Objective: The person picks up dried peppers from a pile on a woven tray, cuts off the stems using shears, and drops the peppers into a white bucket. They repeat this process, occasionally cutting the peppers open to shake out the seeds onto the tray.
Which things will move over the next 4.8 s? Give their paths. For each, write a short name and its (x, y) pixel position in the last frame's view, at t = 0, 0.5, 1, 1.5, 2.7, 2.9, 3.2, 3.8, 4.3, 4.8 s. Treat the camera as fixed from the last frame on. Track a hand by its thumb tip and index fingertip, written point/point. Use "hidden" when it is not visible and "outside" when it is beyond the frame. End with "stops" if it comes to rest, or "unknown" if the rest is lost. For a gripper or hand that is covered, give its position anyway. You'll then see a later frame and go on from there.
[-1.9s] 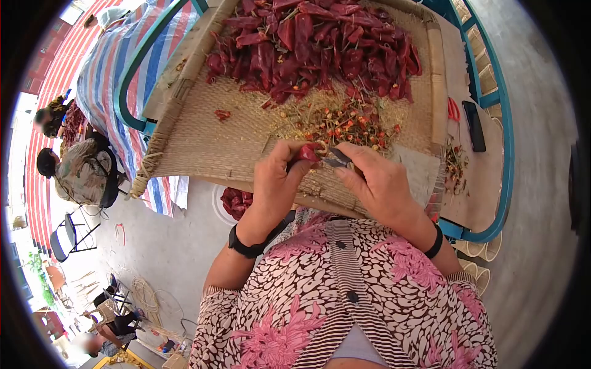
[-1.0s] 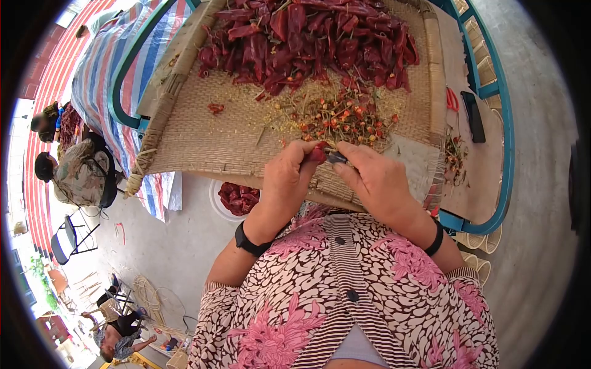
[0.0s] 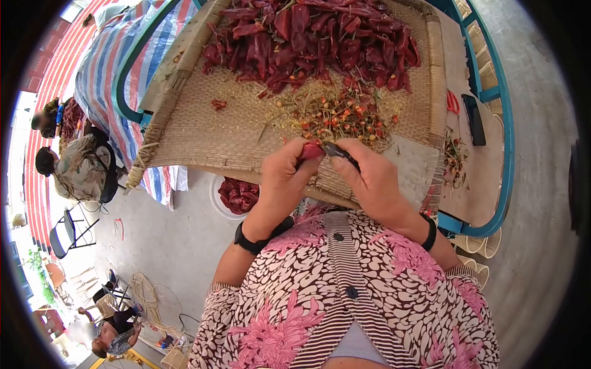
blue-handled shears: (340, 154) (340, 164) (332, 167) (366, 144) (351, 152) (354, 155) (361, 152) (372, 149) stops
dried red pepper: (311, 151) (309, 150) (302, 153) (300, 184) hidden hidden hidden hidden hidden hidden
small red pepper scrap: (218, 104) (218, 104) (218, 104) (218, 104) (218, 104) (221, 104) (246, 113) hidden hidden hidden
left hand: (318, 157)/(317, 155) (316, 157)/(318, 155) (308, 158)/(310, 154) (308, 194)/(312, 184) (210, 128)/(209, 114) (220, 109)/(222, 101) (242, 122)/(245, 115) (285, 64)/(284, 49) (279, 75)/(272, 64) (312, 79)/(301, 71)
right hand: (338, 160)/(336, 145) (344, 153)/(338, 165) (338, 153)/(326, 166) (369, 126)/(340, 132) (343, 150)/(333, 148) (345, 151)/(336, 151) (353, 149)/(342, 148) (362, 149)/(351, 146) (364, 146)/(353, 144) (362, 144)/(348, 143)

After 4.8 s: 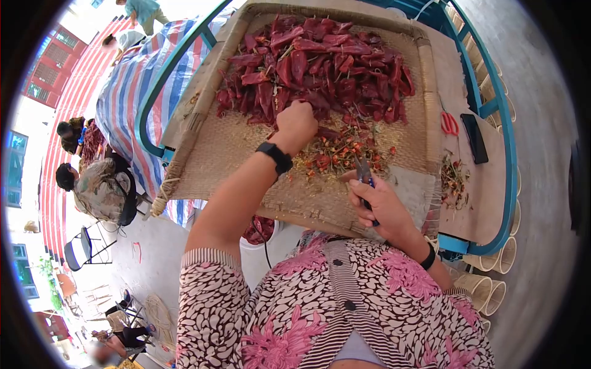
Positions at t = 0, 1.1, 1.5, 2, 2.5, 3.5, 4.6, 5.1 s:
blue-handled shears: (365, 181) (348, 183) (343, 185) (347, 182) (348, 178) (355, 142) (359, 141) (359, 153)
dried red pepper: hidden (317, 175) (317, 179) (326, 179) (325, 175) (333, 135) (340, 133) (333, 150)
left hand: (315, 119)/(305, 112) (321, 184)/(318, 169) (319, 186)/(318, 179) (326, 187)/(325, 181) (326, 184)/(324, 178) (333, 140)/(335, 137) (340, 139)/(341, 133) (329, 143)/(335, 143)
right hand: (356, 179)/(345, 179) (345, 192)/(346, 168) (342, 196)/(343, 173) (344, 189)/(343, 171) (344, 185)/(348, 169) (346, 144)/(353, 137) (354, 141)/(355, 145) (347, 158)/(350, 147)

